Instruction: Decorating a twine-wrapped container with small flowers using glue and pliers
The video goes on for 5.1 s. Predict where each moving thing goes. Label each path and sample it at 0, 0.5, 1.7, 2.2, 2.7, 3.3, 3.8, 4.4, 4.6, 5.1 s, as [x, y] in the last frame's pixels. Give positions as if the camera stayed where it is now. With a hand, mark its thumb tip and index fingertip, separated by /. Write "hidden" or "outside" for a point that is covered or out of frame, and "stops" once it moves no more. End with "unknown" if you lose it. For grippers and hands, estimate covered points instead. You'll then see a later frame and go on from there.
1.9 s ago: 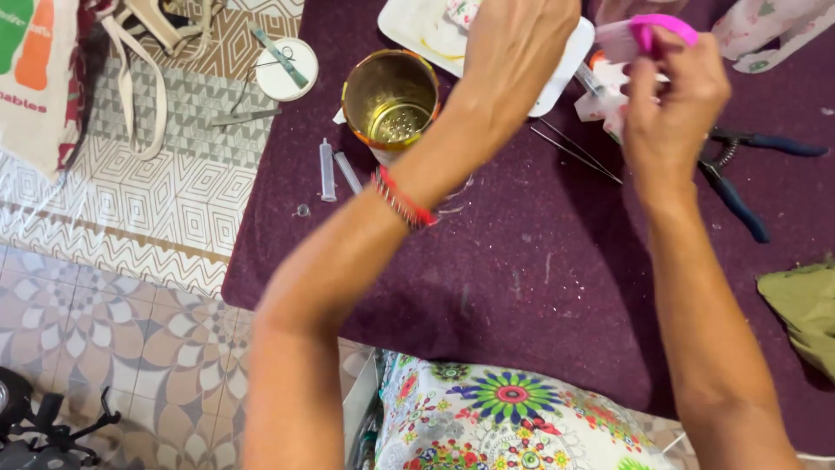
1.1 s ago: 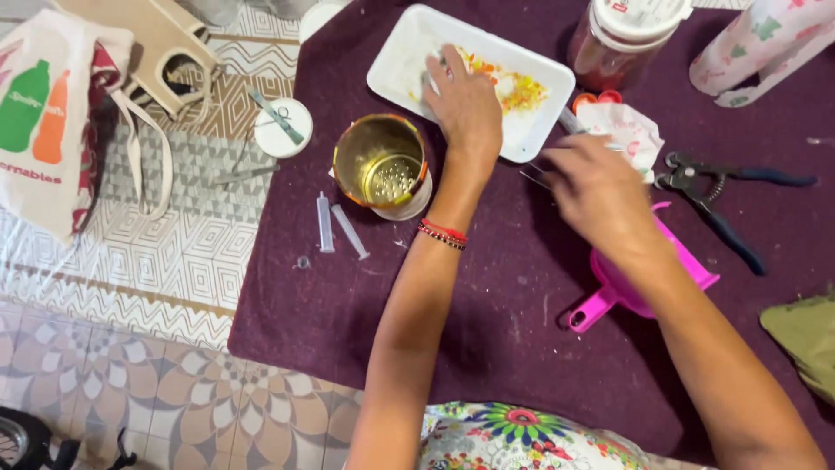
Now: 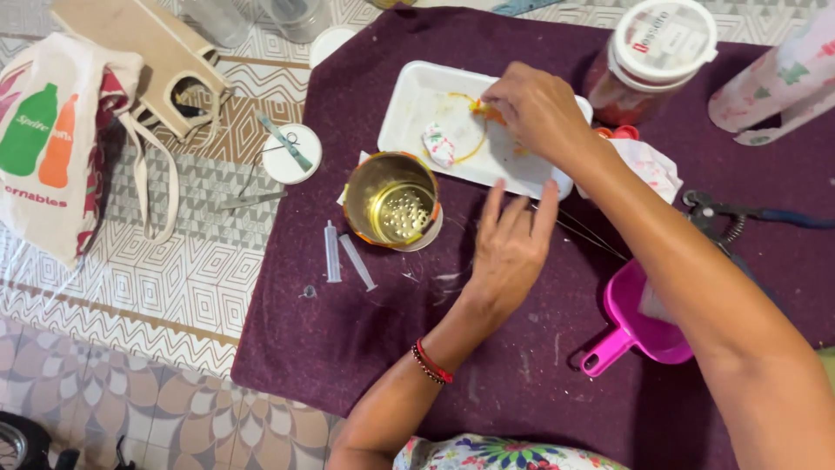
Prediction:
small yellow tile piece: hidden hidden hidden [506, 125] [525, 205] [520, 202] [515, 199] [505, 191] stops
small yellow tile piece: hidden hidden hidden hidden hidden hidden hidden hidden [492, 132] [506, 181]
left hand: [533, 214]/[550, 184] [584, 260]/[601, 235] [536, 224]/[526, 186] [511, 206]/[498, 171] [525, 211]/[524, 188] [530, 212]/[528, 202] [516, 205]/[518, 193] [506, 200]/[504, 187] stops
right hand: [500, 100]/[484, 100] [480, 112]/[471, 113] [496, 118]/[495, 121] [512, 122]/[507, 123] [529, 202]/[525, 200] [625, 255]/[625, 247] [502, 112]/[478, 108] [476, 109]/[478, 115] [499, 128]/[497, 133] [509, 174]/[510, 176]

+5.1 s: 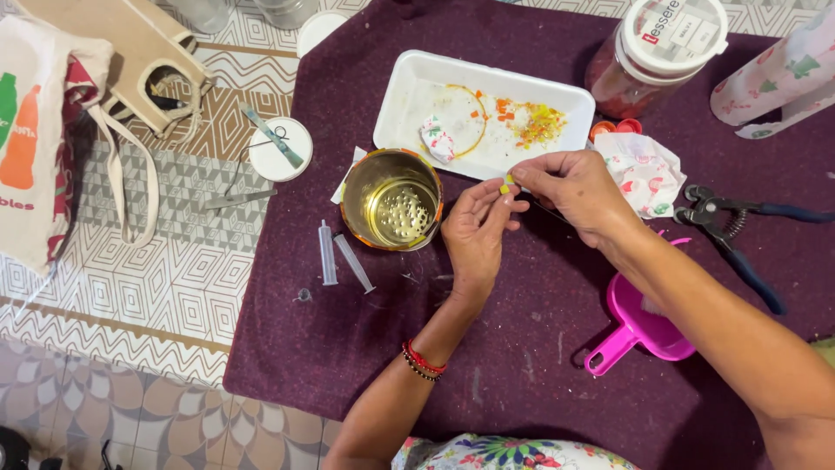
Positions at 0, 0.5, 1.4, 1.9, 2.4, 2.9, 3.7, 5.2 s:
pink dustpan with small brush: [650, 313] [650, 313] [704, 288] [725, 274] stops
white foam tray: [483, 119] [483, 119] [483, 119] [483, 119] [483, 119] [479, 126] [487, 166] [481, 160]
blue-handled nipper pliers: [735, 223] [735, 223] [810, 215] [650, 237] [585, 166] [588, 182] [669, 207] [546, 241]
large clear syringe: [600, 165] [600, 165] [600, 165] [600, 165] hidden hidden [607, 222] [622, 232]
left hand: [509, 197]/[503, 181] [529, 206]/[524, 199] [666, 355]/[667, 344] [541, 225]/[537, 216] [499, 156]/[501, 149] [462, 166]/[464, 160] [485, 205]/[484, 201] [498, 204]/[498, 197]
right hand: [512, 172]/[512, 173] [647, 237]/[643, 214] [796, 274]/[809, 254] [585, 293]/[586, 286] [547, 215]/[558, 207] [564, 237]/[593, 223] [618, 276]/[619, 252] [560, 307]/[552, 297]

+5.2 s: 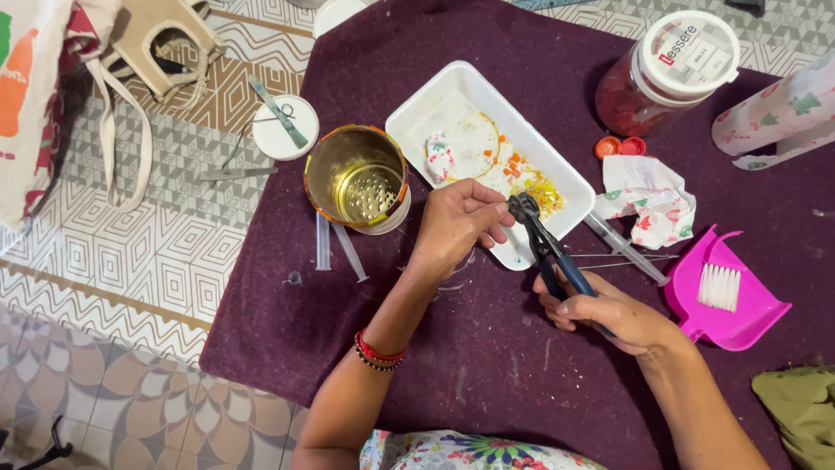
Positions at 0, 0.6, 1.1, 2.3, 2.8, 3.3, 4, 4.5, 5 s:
right hand: [556, 316]/[549, 305] [558, 316]/[554, 301] [550, 308]/[548, 301] [560, 307]/[534, 296] [559, 312]/[525, 294] [560, 310]/[528, 295] [560, 313]/[522, 292] stops

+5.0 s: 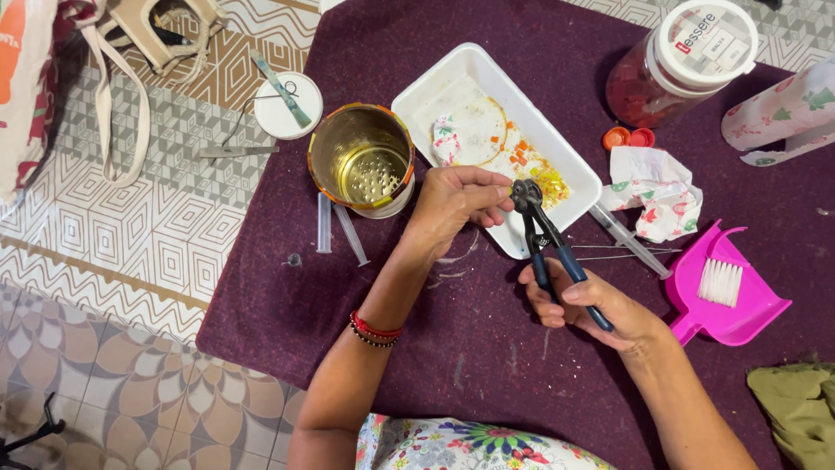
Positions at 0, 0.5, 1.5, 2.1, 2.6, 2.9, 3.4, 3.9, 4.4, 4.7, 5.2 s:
blue-handled nipper pliers: [544, 238] [544, 238] [558, 225] [550, 232] [545, 238] stops
right hand: [563, 302]/[523, 282] [563, 304]/[524, 283] [572, 293]/[537, 269] [565, 298]/[532, 276] [568, 309]/[528, 285] [563, 305]/[532, 288] [555, 300]/[529, 285] [563, 309]/[524, 284] [559, 305]/[528, 285] [552, 299]/[532, 288] [561, 301]/[523, 284]

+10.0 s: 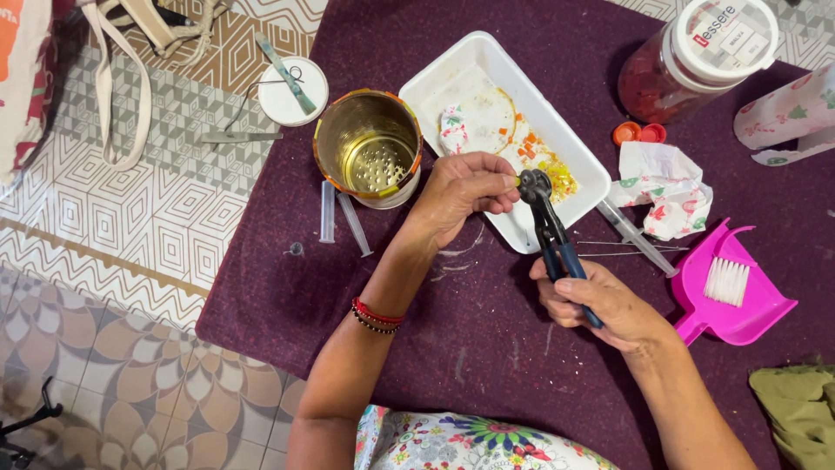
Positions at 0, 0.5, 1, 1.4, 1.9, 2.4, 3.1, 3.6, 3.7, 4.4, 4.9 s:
blue-handled nipper pliers: [552, 230] [588, 210] [572, 214] [558, 227] [551, 237] stops
right hand: [558, 289]/[533, 275] [596, 282]/[550, 252] [584, 284]/[545, 257] [574, 294]/[536, 269] [564, 302]/[537, 281] [558, 296]/[537, 279] [560, 296]/[533, 277] [556, 293]/[539, 282] [559, 292]/[542, 281] [564, 298]/[534, 276] [554, 292]/[532, 279]

